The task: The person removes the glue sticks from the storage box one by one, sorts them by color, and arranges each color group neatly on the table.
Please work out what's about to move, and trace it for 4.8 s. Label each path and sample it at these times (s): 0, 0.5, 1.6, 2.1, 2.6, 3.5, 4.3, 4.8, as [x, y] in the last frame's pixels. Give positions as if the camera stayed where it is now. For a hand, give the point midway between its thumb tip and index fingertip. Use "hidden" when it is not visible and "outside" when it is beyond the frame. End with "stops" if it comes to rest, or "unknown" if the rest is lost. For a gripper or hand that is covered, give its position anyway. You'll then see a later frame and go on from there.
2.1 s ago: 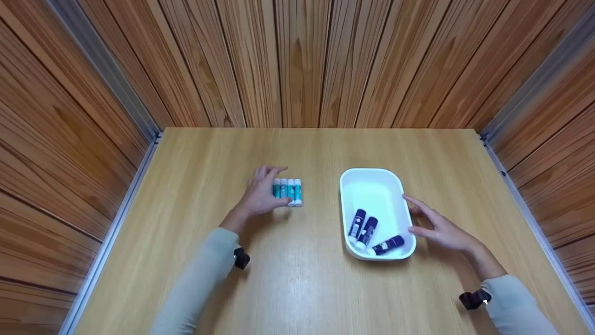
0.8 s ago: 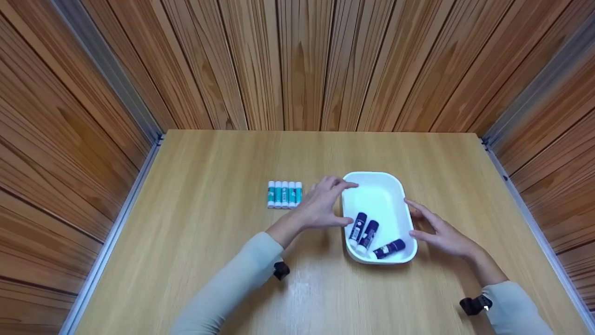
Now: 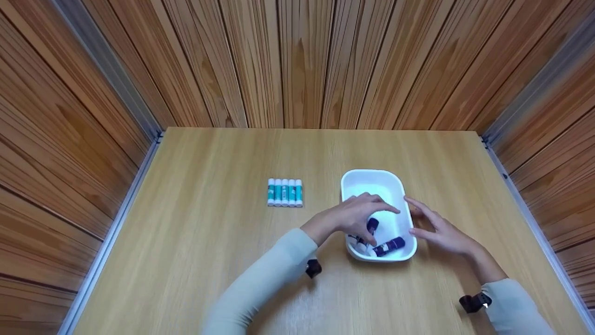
purple glue stick: [388, 247] [388, 247] [388, 248] [387, 247] [387, 244] [387, 227] [374, 217] [357, 212]
left hand: [394, 229] [396, 242] [392, 248] [393, 247] [392, 246] [393, 229] [381, 219] [365, 212]

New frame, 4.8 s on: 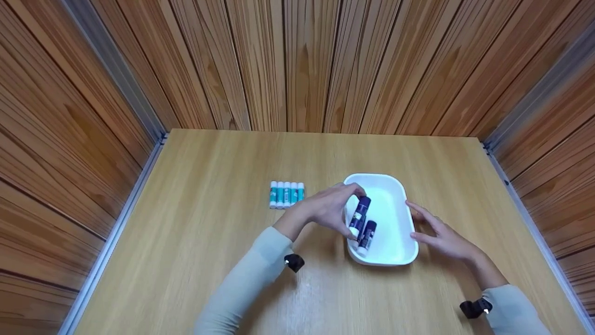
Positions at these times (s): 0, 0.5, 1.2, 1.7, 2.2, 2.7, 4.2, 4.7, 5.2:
purple glue stick: [359, 216] [341, 209] [315, 207] [307, 214] [304, 227] stops
left hand: [366, 216] [350, 209] [317, 208] [307, 216] [306, 229] [306, 234] [322, 223] [353, 224] [387, 227]

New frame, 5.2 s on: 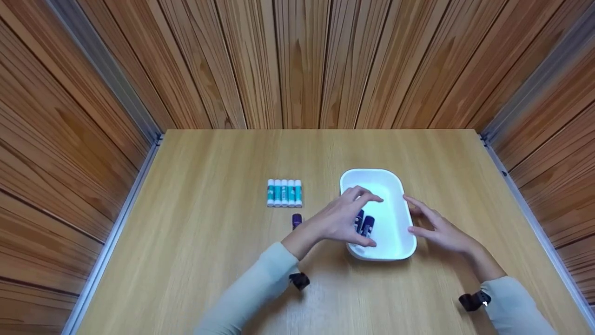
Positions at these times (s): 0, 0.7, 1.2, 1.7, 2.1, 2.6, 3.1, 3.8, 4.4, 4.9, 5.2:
purple glue stick: [366, 230] [366, 230] [366, 230] [381, 246] [385, 251] [385, 251] [385, 251] [385, 251] [388, 245] [389, 233] [390, 231]
purple glue stick: [359, 221] hidden hidden [365, 233] [375, 242] stops
left hand: [384, 222] [398, 219] [398, 221] [399, 225] [391, 234] [383, 237] [389, 244] [389, 248] [391, 246] [396, 235] [396, 233]

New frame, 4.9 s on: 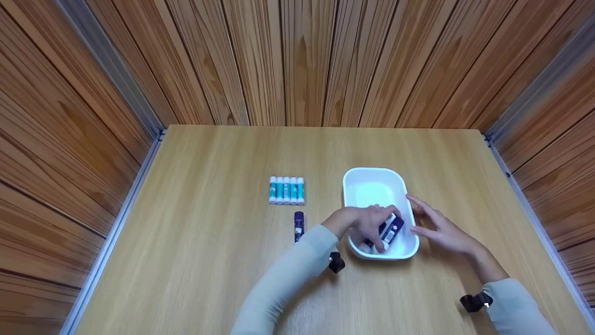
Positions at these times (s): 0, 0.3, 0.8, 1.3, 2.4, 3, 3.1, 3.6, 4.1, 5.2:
purple glue stick: [391, 233] [392, 231] [390, 223] [389, 211] [353, 202] [330, 205] [326, 205] [308, 206] [297, 216] [291, 228]
left hand: [398, 235] [398, 233] [399, 224] [397, 211] [361, 202] [338, 205] [333, 205] [311, 205] [300, 216] [296, 229]

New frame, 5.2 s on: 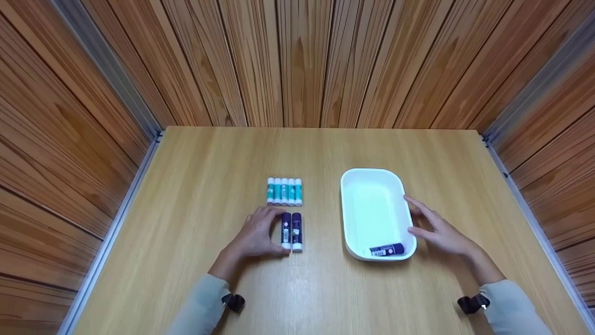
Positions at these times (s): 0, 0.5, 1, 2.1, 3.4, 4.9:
left hand: [293, 231] [295, 231] [296, 230] [317, 218] [384, 230] [391, 248]

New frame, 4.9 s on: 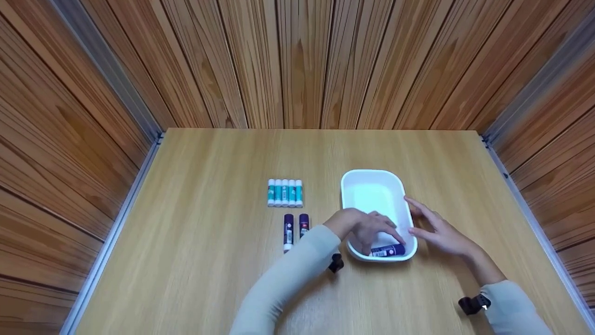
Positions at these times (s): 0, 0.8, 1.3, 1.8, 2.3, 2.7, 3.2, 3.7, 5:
purple glue stick: [386, 251] [386, 250] [386, 246] [389, 240] [388, 236] [386, 225] [377, 218] [359, 211] [312, 222]
left hand: [392, 249] [391, 250] [392, 247] [394, 242] [394, 238] [392, 227] [384, 219] [366, 211] [319, 222]

